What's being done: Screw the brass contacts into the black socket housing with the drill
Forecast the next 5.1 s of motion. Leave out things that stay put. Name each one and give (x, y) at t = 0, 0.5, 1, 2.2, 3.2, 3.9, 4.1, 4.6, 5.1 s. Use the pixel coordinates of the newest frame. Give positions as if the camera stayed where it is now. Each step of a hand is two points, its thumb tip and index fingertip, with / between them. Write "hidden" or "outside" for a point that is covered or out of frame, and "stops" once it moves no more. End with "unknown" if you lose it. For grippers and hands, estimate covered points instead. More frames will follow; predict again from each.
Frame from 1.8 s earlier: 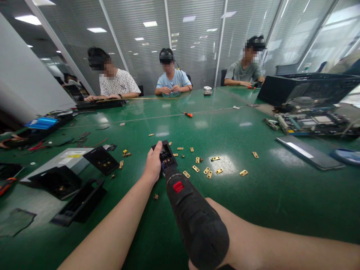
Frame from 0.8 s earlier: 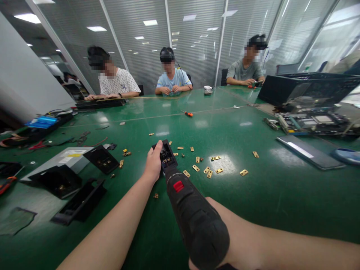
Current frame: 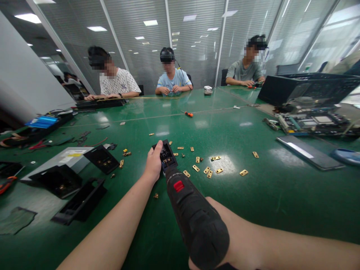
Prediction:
right hand: outside/(186, 244) outside/(191, 247) outside/(191, 248) outside/(197, 249) outside/(185, 243) outside/(196, 246) outside/(185, 242) outside/(183, 239) outside/(186, 243)

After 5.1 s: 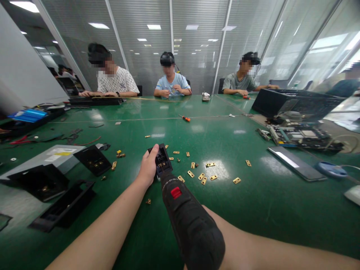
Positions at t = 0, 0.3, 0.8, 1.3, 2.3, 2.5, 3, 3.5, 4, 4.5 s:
left hand: (158, 145)/(161, 150) (158, 146)/(161, 150) (158, 145)/(161, 150) (158, 145)/(161, 150) (158, 145)/(162, 150) (158, 145)/(161, 149) (158, 145)/(161, 150) (159, 145)/(162, 150) (152, 144)/(163, 151) (144, 143)/(164, 152)
right hand: outside/(179, 254) outside/(180, 251) outside/(192, 248) outside/(183, 251) outside outside/(187, 268) outside outside outside outside

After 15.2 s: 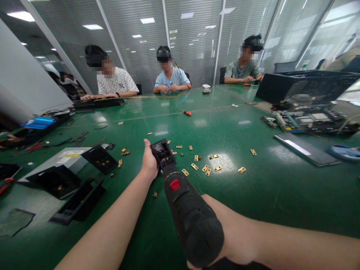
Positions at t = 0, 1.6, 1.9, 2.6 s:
right hand: outside/(196, 263) outside/(190, 251) stops

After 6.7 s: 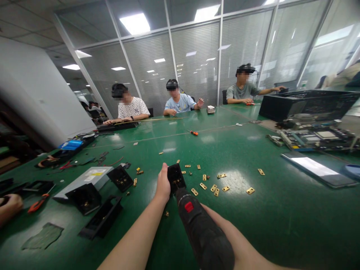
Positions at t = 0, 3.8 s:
black socket housing: (176, 178) (183, 176)

